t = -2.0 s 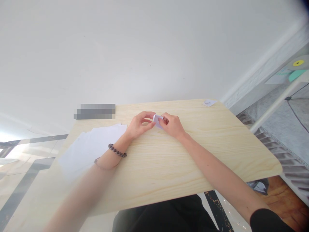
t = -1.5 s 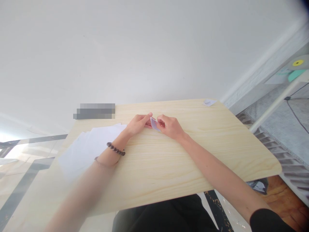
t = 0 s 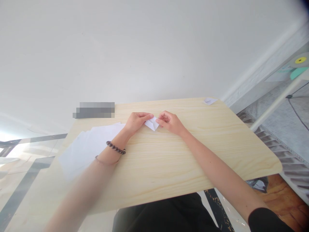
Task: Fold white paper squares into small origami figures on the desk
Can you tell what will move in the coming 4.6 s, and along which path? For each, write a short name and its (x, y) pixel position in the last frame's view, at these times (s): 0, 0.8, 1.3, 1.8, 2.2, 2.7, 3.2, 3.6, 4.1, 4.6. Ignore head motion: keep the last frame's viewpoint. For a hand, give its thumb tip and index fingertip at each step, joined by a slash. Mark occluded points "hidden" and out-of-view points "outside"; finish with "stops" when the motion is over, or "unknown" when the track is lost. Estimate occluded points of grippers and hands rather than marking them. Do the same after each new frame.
left hand: (153, 116)/(154, 117) (154, 117)/(154, 119) (153, 117)/(154, 120) (154, 116)/(156, 117) (156, 122)/(155, 121) (155, 120)/(156, 124) (156, 121)/(156, 126) (158, 125)/(157, 123) (157, 126)/(155, 125) (156, 123)/(155, 125)
right hand: (157, 122)/(160, 121) (158, 124)/(162, 124) (158, 122)/(158, 128) (161, 118)/(160, 124) (160, 119)/(161, 125) (159, 119)/(160, 122) (159, 118)/(159, 123) (160, 118)/(160, 121) (160, 119)/(159, 121) (160, 118)/(163, 124)

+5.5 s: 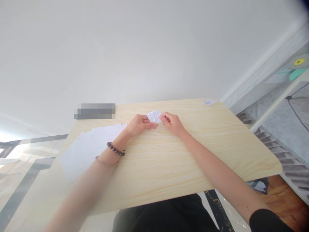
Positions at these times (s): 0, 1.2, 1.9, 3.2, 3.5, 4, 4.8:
small folded white origami paper: (154, 117) (155, 123) (156, 121) (155, 117) (155, 119) (157, 123) (157, 125)
left hand: (157, 125)/(156, 124) (155, 119)/(156, 120) (154, 119)/(155, 120) (156, 124)/(154, 127) (157, 124)/(154, 131) (157, 126)/(150, 132) (154, 120)/(154, 124)

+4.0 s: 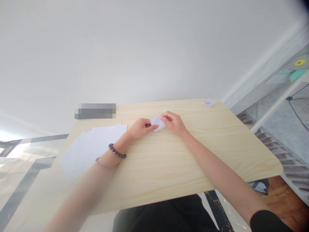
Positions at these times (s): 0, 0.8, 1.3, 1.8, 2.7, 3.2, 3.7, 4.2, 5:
left hand: (158, 126)/(151, 132) (155, 120)/(154, 124) (158, 127)/(153, 129) (155, 124)/(155, 124) (156, 125)/(158, 125) (152, 122)/(154, 121) (153, 122)/(153, 123) (152, 121)/(152, 122) (154, 123)/(152, 120)

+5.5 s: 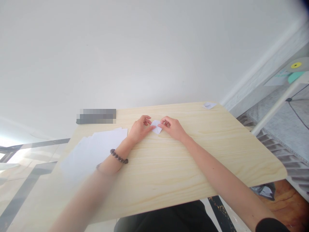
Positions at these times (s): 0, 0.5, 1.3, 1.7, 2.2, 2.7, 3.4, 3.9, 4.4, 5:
left hand: (155, 127)/(151, 120) (156, 127)/(155, 126) (156, 129)/(153, 132) (155, 130)/(152, 134) (155, 129)/(153, 133) (154, 128)/(154, 133) (154, 127)/(154, 130) (154, 126)/(153, 131) (155, 125)/(155, 127) unknown
right hand: (160, 126)/(162, 126) (160, 126)/(162, 126) (159, 129)/(159, 131) (159, 130)/(160, 134) (159, 130)/(160, 134) (162, 129)/(161, 134) (160, 128)/(159, 135) (160, 128)/(160, 131) stops

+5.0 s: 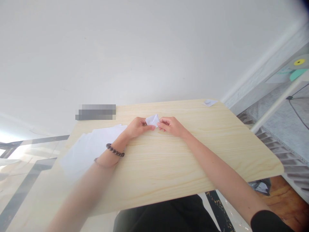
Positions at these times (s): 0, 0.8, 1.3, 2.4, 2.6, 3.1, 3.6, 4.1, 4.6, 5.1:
right hand: (159, 125)/(161, 129) (159, 127)/(160, 130) (159, 123)/(159, 129) (159, 124)/(160, 131) (158, 126)/(160, 132) (159, 122)/(159, 122) (160, 121)/(160, 123) (160, 120)/(159, 122) (161, 121)/(158, 121) (159, 123)/(159, 125)

